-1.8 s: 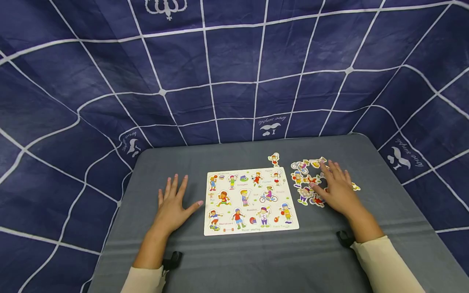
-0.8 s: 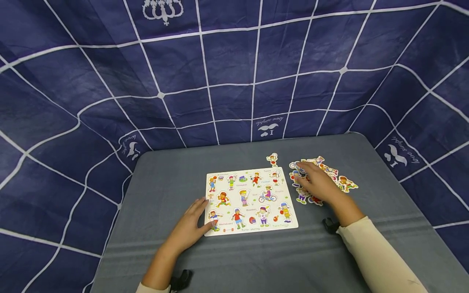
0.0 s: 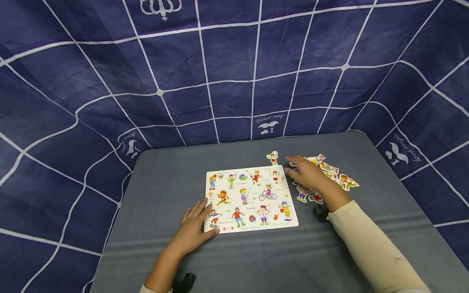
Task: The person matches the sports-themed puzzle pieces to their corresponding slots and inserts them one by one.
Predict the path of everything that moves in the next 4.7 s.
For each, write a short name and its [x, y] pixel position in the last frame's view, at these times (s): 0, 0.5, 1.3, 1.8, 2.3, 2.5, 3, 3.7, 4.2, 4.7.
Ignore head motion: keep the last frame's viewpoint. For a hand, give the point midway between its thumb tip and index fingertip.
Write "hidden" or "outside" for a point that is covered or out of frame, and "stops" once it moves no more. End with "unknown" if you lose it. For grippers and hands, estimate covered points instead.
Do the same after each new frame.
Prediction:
tennis player puzzle piece: [273, 158] [273, 158] [272, 157] [272, 158] [271, 158] [272, 158] [275, 159] [276, 171] [275, 175] [275, 175]
right hand: [284, 163] [280, 160] [272, 158] [270, 159] [271, 159] [272, 159] [273, 159] [275, 170] [274, 177] [274, 179]

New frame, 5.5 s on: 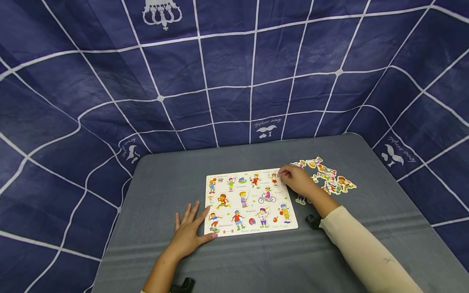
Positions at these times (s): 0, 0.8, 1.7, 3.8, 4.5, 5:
baseball player puzzle piece: [300, 199] [300, 199] [300, 195] [274, 210] [262, 216] [262, 216]
right hand: [277, 176] [299, 186] [302, 194] [273, 210] [261, 217] [260, 219]

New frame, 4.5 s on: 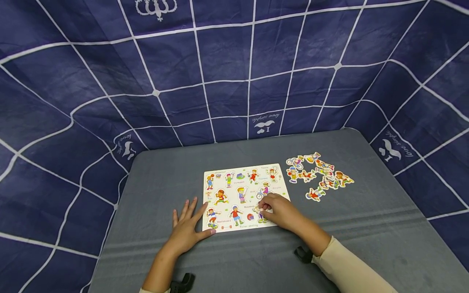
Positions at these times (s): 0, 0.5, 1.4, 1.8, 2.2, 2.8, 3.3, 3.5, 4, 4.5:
right hand: [259, 213] [258, 215] [260, 215] [268, 209] [281, 204] [303, 196] [314, 196] stops

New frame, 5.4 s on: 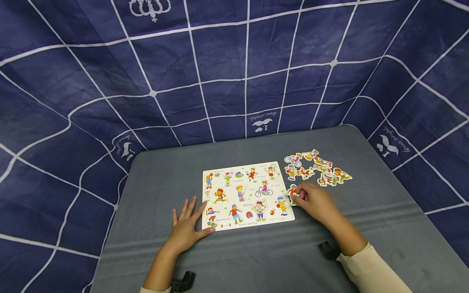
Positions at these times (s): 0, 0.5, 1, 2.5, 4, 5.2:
red-shirted skater puzzle piece: [294, 194] [277, 200] [259, 206] [235, 212] stops
right hand: [294, 198] [276, 204] [257, 210] [233, 219] [241, 212] [282, 190]

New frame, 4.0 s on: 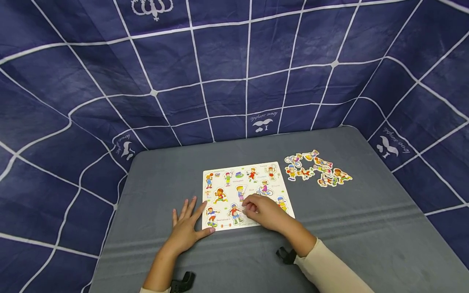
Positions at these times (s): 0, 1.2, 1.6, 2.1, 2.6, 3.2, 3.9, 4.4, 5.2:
skateboarder puzzle piece: [328, 181] [328, 181] [328, 181] [326, 180] [325, 180] [324, 180] [323, 180] [321, 185] [304, 187]
right hand: [241, 212] [283, 190] [297, 186] [315, 182] [326, 181] [326, 182] [326, 182] [323, 184] [306, 186]

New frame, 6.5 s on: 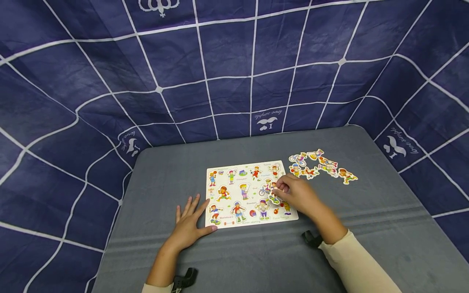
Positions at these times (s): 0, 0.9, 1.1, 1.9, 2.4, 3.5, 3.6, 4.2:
skateboarder puzzle piece: [273, 192] [245, 211] [238, 214] [220, 215] [216, 215] stops
right hand: [273, 193] [242, 211] [235, 214] [217, 215] [211, 215] [210, 213] [211, 211] [228, 198]

